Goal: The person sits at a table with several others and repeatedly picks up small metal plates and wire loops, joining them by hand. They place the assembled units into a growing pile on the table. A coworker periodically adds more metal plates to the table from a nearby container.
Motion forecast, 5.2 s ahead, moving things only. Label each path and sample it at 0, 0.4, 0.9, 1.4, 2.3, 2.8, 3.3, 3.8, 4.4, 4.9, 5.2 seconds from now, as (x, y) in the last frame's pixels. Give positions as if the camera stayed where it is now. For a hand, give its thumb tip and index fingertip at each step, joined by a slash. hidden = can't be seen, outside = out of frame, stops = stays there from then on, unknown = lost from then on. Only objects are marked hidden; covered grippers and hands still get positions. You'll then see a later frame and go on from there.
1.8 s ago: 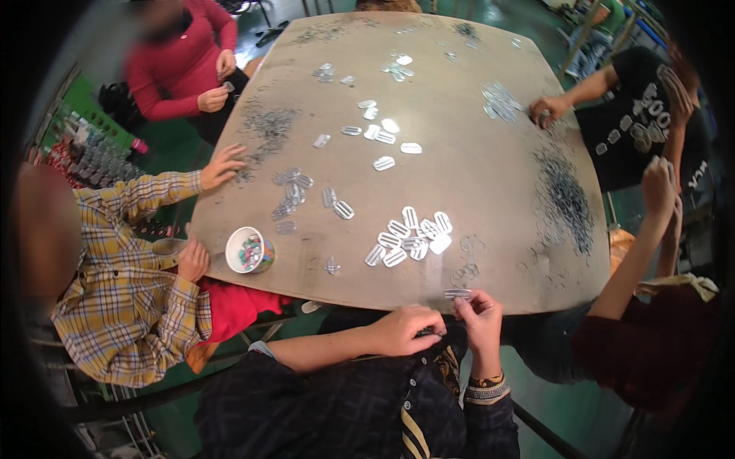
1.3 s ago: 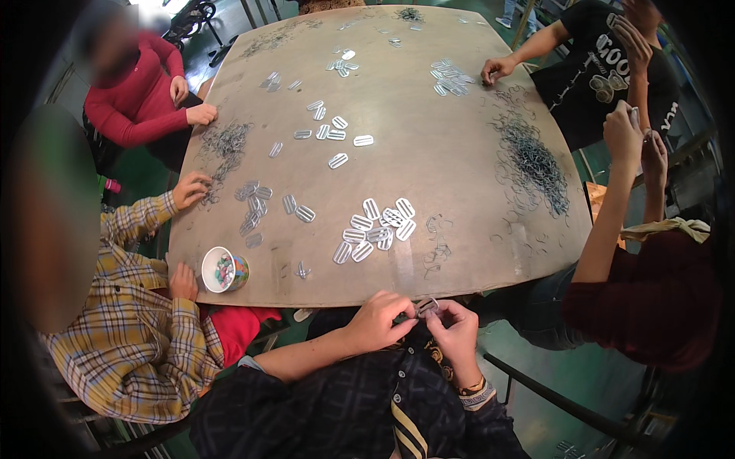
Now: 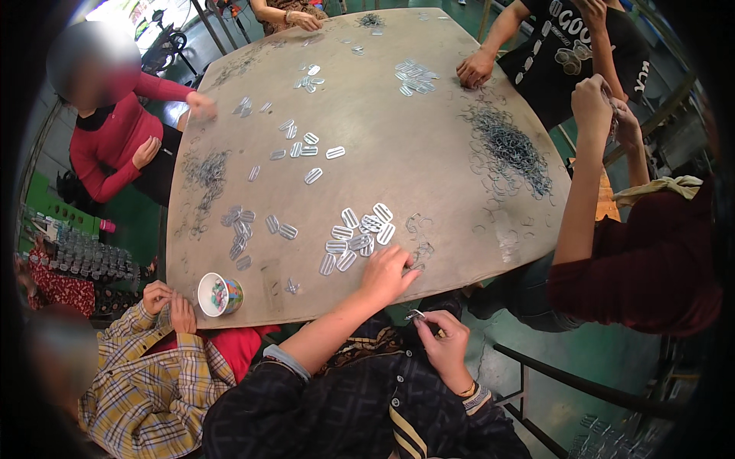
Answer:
chain of metal plates and wire hooks: (416, 314) (421, 317) (420, 320) (421, 319) (424, 319) (422, 317) (429, 318) (426, 319) (434, 323) (441, 321) (454, 321)
left hand: (415, 270)/(408, 265) (397, 282)/(394, 277) (428, 249)/(425, 248) (401, 237)/(407, 226) (427, 261)/(426, 254) (422, 243)/(420, 242) (395, 260)/(399, 253) (426, 255)/(434, 234) (444, 250)/(447, 226) (488, 243)/(495, 234) (487, 215)/(491, 200)
right hand: (418, 321)/(422, 316) (425, 323)/(427, 319) (425, 327)/(427, 323) (424, 325)/(426, 319) (427, 324)/(430, 318) (428, 324)/(431, 319) (430, 325)/(433, 320) (433, 326)/(436, 321) (437, 329)/(440, 324) (444, 327)/(447, 322) (455, 326)/(458, 321)

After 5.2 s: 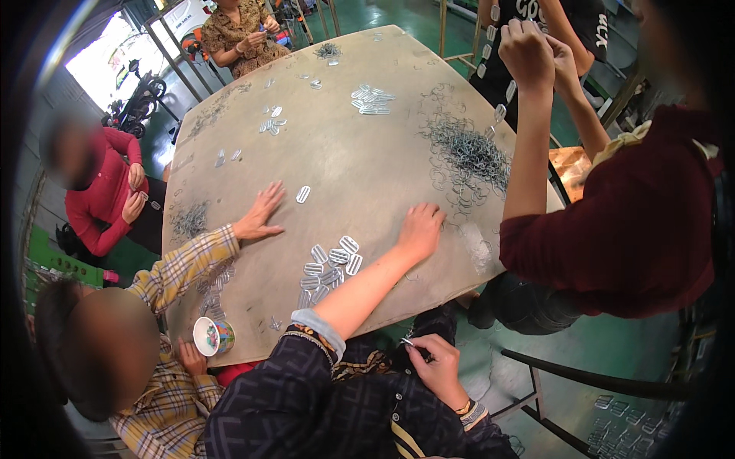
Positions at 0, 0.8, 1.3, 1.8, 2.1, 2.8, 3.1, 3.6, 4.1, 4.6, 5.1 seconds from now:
chain of metal plates and wire hooks: (408, 342) (407, 331) (405, 337) (395, 341) (394, 340) (399, 340) (392, 341) stops
left hand: (438, 231)/(441, 215) (394, 234)/(398, 227) (444, 242)/(449, 232) (368, 265)/(362, 254) (360, 265)/(356, 259) (366, 257)/(367, 253) (370, 250)/(374, 242) (374, 239)/(378, 234) (381, 242)/(382, 239) (383, 247)/(382, 246) (388, 230)/(388, 227)

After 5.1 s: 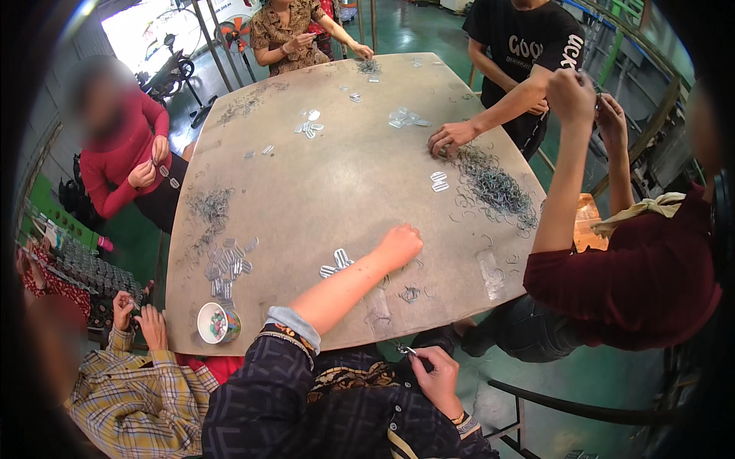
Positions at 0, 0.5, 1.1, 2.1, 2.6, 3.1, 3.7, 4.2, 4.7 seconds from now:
chain of metal plates and wire hooks: (408, 350) (406, 350) (396, 353) (383, 353) (391, 348) stops
slotted metal plate: hidden hidden hidden hidden (397, 325) (396, 341) hidden hidden hidden
left hand: (409, 247)/(409, 245) (383, 300)/(379, 296) (390, 359)/(386, 353) (387, 359)/(383, 354) (390, 357)/(384, 352) (390, 358)/(386, 352) (398, 266)/(401, 263) (406, 262)/(407, 260) (392, 270)/(392, 267)
right hand: (413, 356)/(415, 353) (409, 354)/(411, 351) (398, 358)/(400, 354) (370, 293)/(370, 293) (399, 333)/(401, 329) (401, 350)/(400, 343) stops

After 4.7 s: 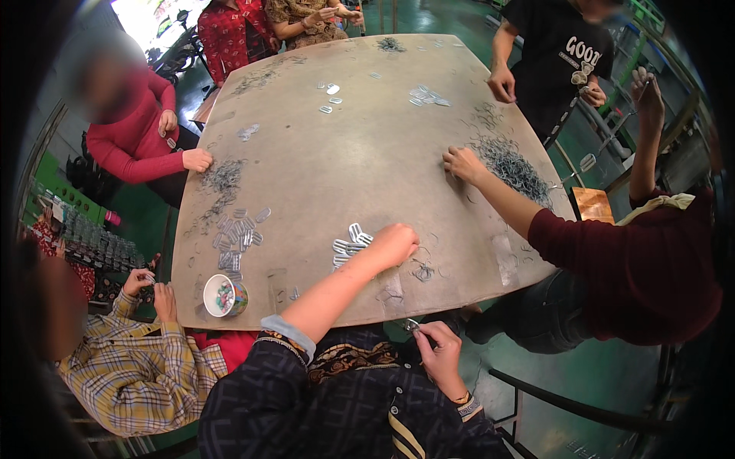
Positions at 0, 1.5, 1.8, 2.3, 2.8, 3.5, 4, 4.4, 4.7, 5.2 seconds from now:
chain of metal plates and wire hooks: (411, 325) (409, 327) (406, 330) (399, 340) (399, 334) (398, 336) (394, 322) (401, 314) (411, 321) (407, 327)
slotted metal plate: hidden hidden hidden hidden hidden (378, 258) (396, 290) (403, 312) hidden hidden
left hand: (412, 247)/(411, 245) (402, 330)/(401, 326) (397, 338)/(395, 334) (400, 342)/(396, 339) (400, 340)/(397, 335) (397, 340)/(396, 335) (393, 326)/(389, 322) (393, 327)/(391, 322) (387, 296)/(386, 288) (400, 277)/(397, 274)
right hand: (418, 332)/(419, 328) (411, 333)/(412, 328) (416, 321)/(415, 314) (380, 262)/(366, 249) (388, 265)/(389, 253) (383, 263)/(386, 252) (396, 294)/(401, 288) (405, 317)/(409, 313) (415, 324)/(419, 322) (413, 334)/(417, 329)

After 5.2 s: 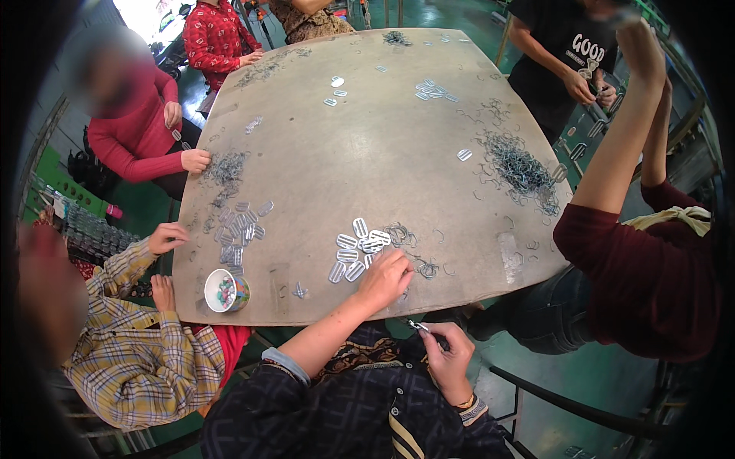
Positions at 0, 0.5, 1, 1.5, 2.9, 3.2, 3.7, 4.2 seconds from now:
chain of metal plates and wire hooks: (418, 326) (416, 326) (419, 325) (414, 320) (390, 345) (388, 335) (409, 314) (410, 319)
slotted metal plate: hidden hidden hidden hidden (372, 262) (394, 283) (411, 310) hidden
left hand: (411, 275)/(408, 271) (411, 260)/(409, 258) (406, 258)/(401, 255) (399, 323)/(398, 316) (398, 346)/(392, 343) (395, 338)/(391, 333) (399, 331)/(396, 326) (403, 333)/(402, 325)
right hand: (424, 333)/(427, 328) (419, 331)/(424, 327) (425, 331)/(432, 328) (417, 324)/(424, 323) (371, 270)/(377, 257) (387, 287)/(390, 284) (411, 315)/(411, 310) (410, 323)/(413, 316)

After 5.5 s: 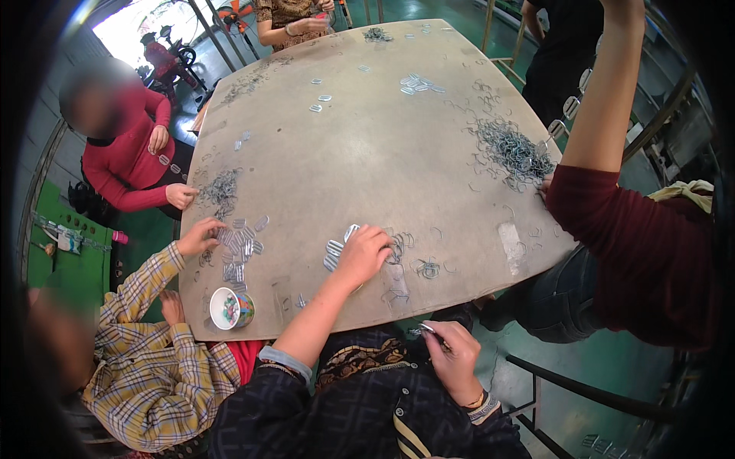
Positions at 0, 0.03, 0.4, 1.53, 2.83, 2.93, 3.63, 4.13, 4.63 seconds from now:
chain of metal plates and wire hooks: (423, 329) (422, 329) (425, 324) (426, 317) (445, 325) (452, 326) (577, 357) hidden hidden
left hand: (391, 257)/(386, 250) (390, 258)/(385, 250) (373, 260)/(369, 253) (386, 240)/(391, 234) (425, 296)/(425, 283) (417, 287)/(415, 278) (418, 295)/(416, 288) (407, 282)/(405, 277) (404, 278)/(400, 275)
right hand: (426, 333)/(429, 324) (425, 333)/(428, 325) (427, 331)/(430, 322) (430, 323)/(434, 316) (460, 324)/(463, 320) (476, 324)/(477, 320) unknown

